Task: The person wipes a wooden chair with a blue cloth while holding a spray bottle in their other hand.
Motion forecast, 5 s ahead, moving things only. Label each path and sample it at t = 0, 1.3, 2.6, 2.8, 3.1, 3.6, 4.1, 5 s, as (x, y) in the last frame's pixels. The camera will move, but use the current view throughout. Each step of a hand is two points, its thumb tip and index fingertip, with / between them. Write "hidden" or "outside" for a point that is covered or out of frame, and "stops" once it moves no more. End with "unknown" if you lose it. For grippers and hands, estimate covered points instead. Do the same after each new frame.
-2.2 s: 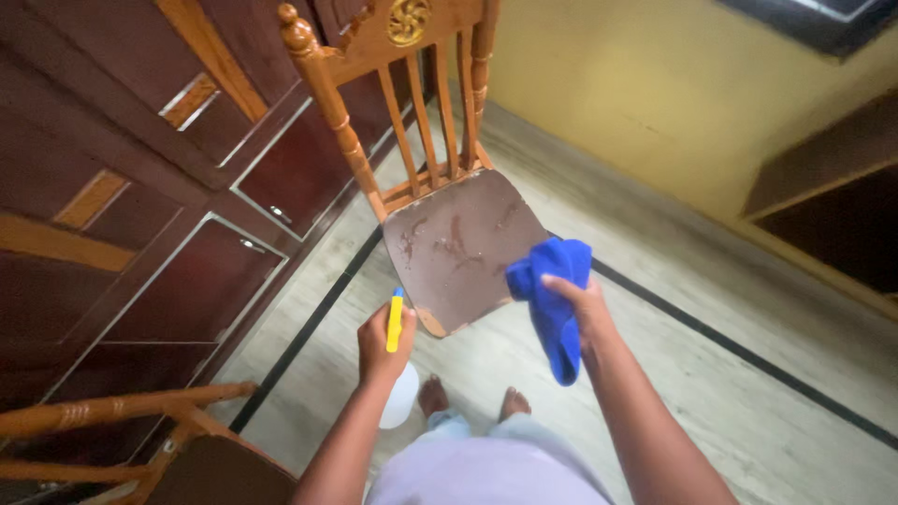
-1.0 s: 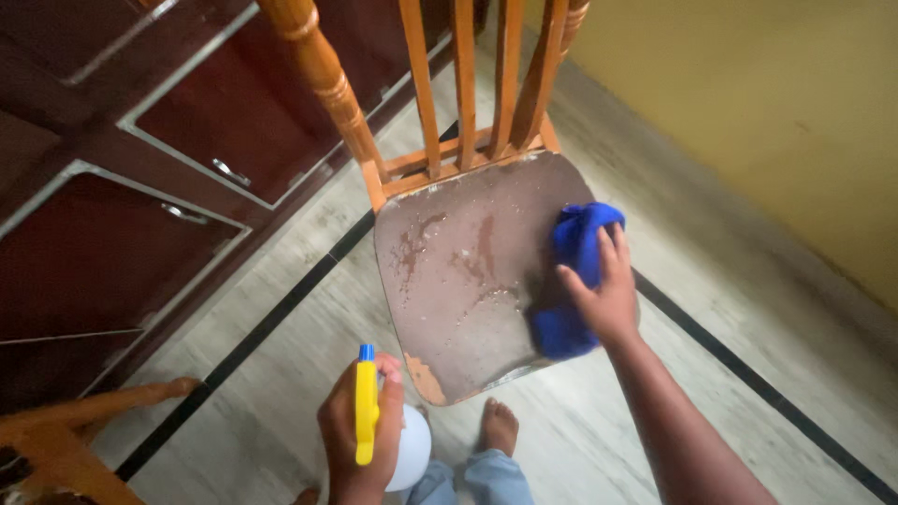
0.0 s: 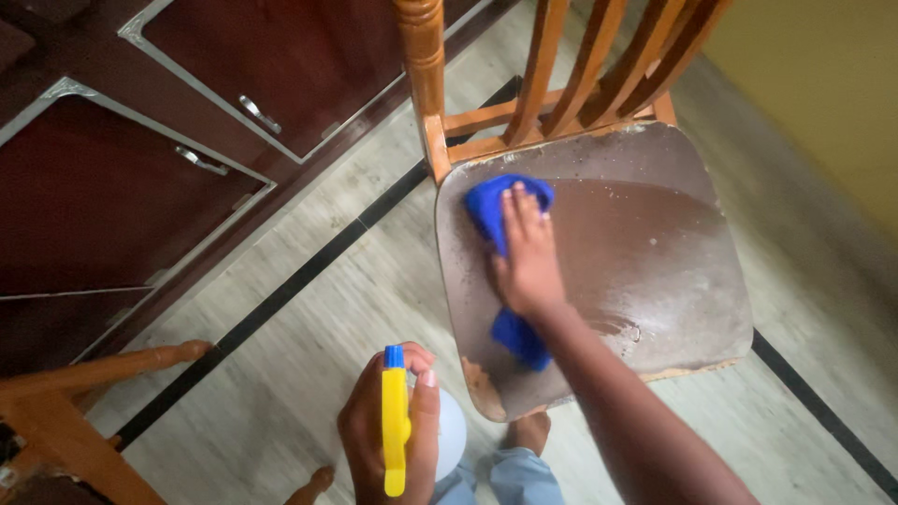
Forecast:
blue cleaning cloth: (508, 252) (660, 229) (595, 321) (678, 306) (699, 293) (576, 305) (498, 319) (476, 204)
white spray bottle with yellow trigger head: (413, 428) (414, 423) (425, 423) (424, 423) (423, 426) (423, 429) (409, 432) (387, 433)
left hand: (428, 376)/(421, 372) (426, 376)/(420, 371) (435, 376)/(434, 376) (433, 378)/(432, 378) (434, 380)/(433, 379) (434, 385)/(430, 380) (419, 387)/(416, 383) (396, 388)/(392, 386)
right hand: (496, 253)/(509, 193) (661, 230)/(694, 174) (580, 374)/(595, 322) (646, 338)/(676, 297) (670, 326)/(702, 276) (565, 341)/(559, 296) (474, 370)/(470, 322) (449, 219)/(454, 171)

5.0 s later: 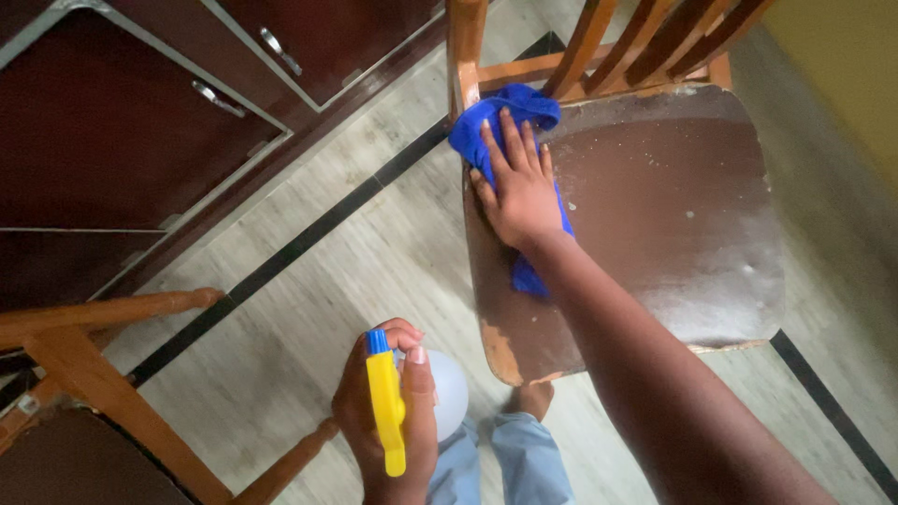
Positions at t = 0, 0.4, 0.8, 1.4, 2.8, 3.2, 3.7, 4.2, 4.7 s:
blue cleaning cloth: (508, 163) (508, 161) (514, 230) (524, 296) (718, 224) (716, 193) (711, 166) (652, 159) (571, 179)
white spray bottle with yellow trigger head: (407, 400) (407, 401) (412, 402) (431, 410) (436, 416) (434, 410) (434, 408) (426, 410) (414, 414)
left hand: (419, 354)/(414, 350) (419, 356)/(414, 353) (424, 355)/(419, 351) (444, 364)/(438, 360) (447, 367)/(443, 365) (445, 367)/(441, 365) (445, 366)/(441, 364) (439, 366)/(434, 362) (426, 367)/(421, 367)
right hand: (476, 177)/(486, 123) (475, 178)/(487, 123) (478, 258)/(488, 205) (502, 347)/(499, 296) (672, 235)/(700, 186) (670, 204)/(699, 152) (667, 171)/(693, 120) (611, 167)/(630, 121) (534, 185)/(546, 140)

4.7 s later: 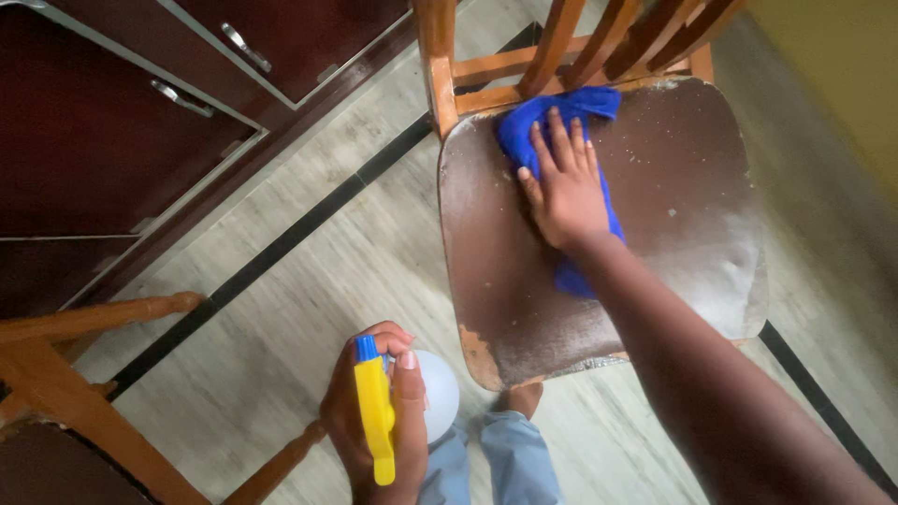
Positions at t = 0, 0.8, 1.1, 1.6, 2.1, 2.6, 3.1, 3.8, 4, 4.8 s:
blue cleaning cloth: (561, 166) (505, 220) (512, 267) (517, 315) (604, 303) (704, 285) (712, 274) (706, 196) (693, 180) (541, 178)
white spray bottle with yellow trigger head: (397, 404) (390, 405) (398, 403) (399, 406) (408, 416) (409, 414) (411, 411) (390, 380) (382, 377) (376, 377)
left hand: (410, 357)/(405, 356) (404, 357)/(399, 353) (409, 353)/(406, 349) (411, 360)/(407, 355) (420, 366)/(416, 362) (421, 365)/(420, 361) (423, 365)/(420, 359) (403, 333)/(398, 323) (394, 325)/(390, 319) (386, 325)/(385, 319)
right hand: (523, 171)/(535, 125) (467, 248)/(479, 193) (474, 303)/(484, 247) (487, 368)/(489, 315) (580, 360)/(588, 309) (659, 331)/(685, 286) (669, 292)/(698, 244) (653, 208)/(681, 153) (645, 187)/(674, 134) (508, 194)/(520, 141)

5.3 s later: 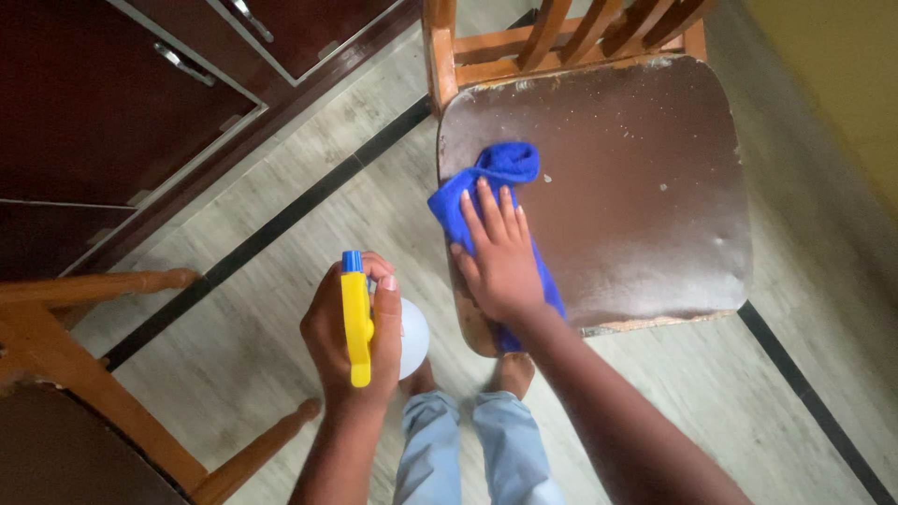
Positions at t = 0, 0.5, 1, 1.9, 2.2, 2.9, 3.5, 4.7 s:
blue cleaning cloth: (491, 219) (496, 270) (544, 287) (692, 250) (690, 221) (678, 174) (633, 145) (448, 170)
white spray bottle with yellow trigger head: (375, 328) (378, 330) (382, 327) (384, 315) (396, 314) (405, 294) (362, 257) (278, 153)
left hand: (388, 280)/(384, 271) (391, 281)/(386, 273) (395, 279)/(392, 269) (393, 264)/(392, 257) (407, 265)/(403, 259) (412, 243)/(408, 238) (369, 206)/(368, 203) (294, 99)/(294, 106)
right hand: (457, 250)/(465, 194) (460, 321)/(469, 266) (516, 341)/(527, 291) (645, 285)/(674, 242) (646, 260)/(672, 216) (634, 184)/(659, 134) (588, 144)/(621, 96) (413, 217)/(422, 154)

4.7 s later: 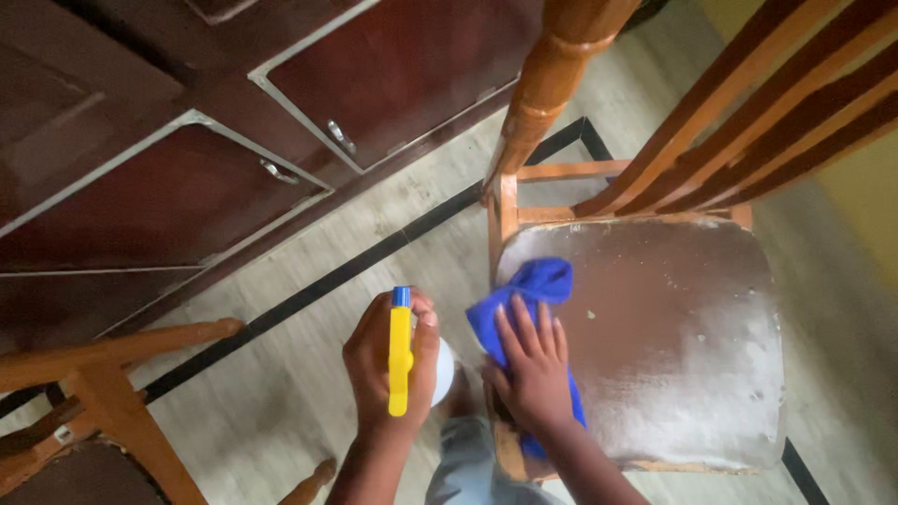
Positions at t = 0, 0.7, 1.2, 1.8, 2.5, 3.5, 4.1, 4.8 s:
blue cleaning cloth: (523, 325) (609, 335) (824, 188) outside outside outside hidden outside
white spray bottle with yellow trigger head: (411, 361) (536, 307) (596, 292) (559, 313) (563, 334) (562, 344) (570, 341) (531, 351)
left hand: (429, 313)/(425, 313) (551, 246)/(542, 245) (623, 224)/(613, 226) (593, 256)/(580, 247) (609, 283)/(591, 271) (627, 321)/(606, 294) (623, 305)/(603, 284) (555, 298)/(542, 295)
right hand: (487, 365)/(501, 310) (610, 338)/(612, 297) (843, 192)/(875, 136) outside outside outside unknown

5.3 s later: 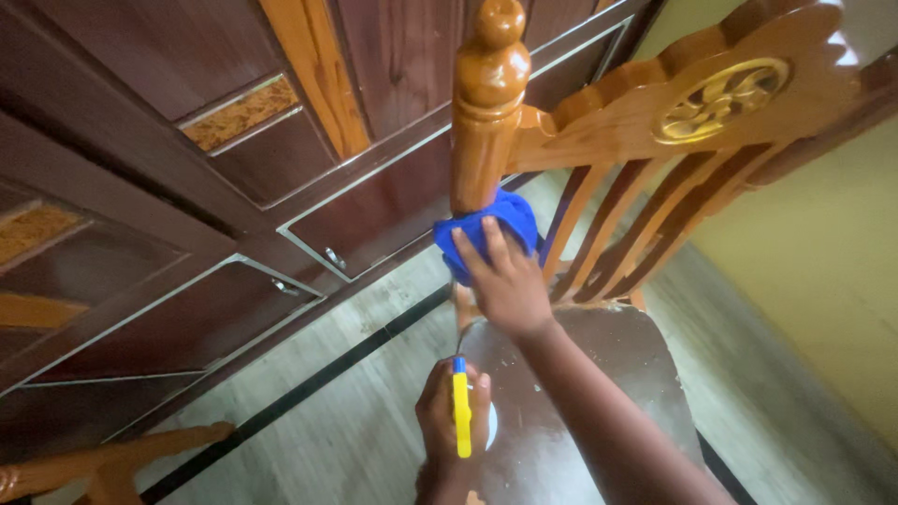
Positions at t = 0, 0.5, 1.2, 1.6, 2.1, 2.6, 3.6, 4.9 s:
blue cleaning cloth: (487, 236) (470, 260) (470, 276) (473, 280) (473, 288) (474, 278) (499, 204) (473, 278)
white spray bottle with yellow trigger head: (466, 417) (452, 412) (458, 405) (461, 400) (461, 398) stops
left hand: (482, 376)/(473, 376) (468, 374)/(459, 374) (475, 365)/(467, 364) (479, 364)/(470, 359) stops
right hand: (475, 277)/(458, 235) (451, 282)/(451, 239) (488, 294)/(453, 260) (463, 309)/(460, 264) (474, 301)/(456, 264) (480, 297)/(461, 254) (491, 238)/(503, 191) (476, 286)/(499, 233)

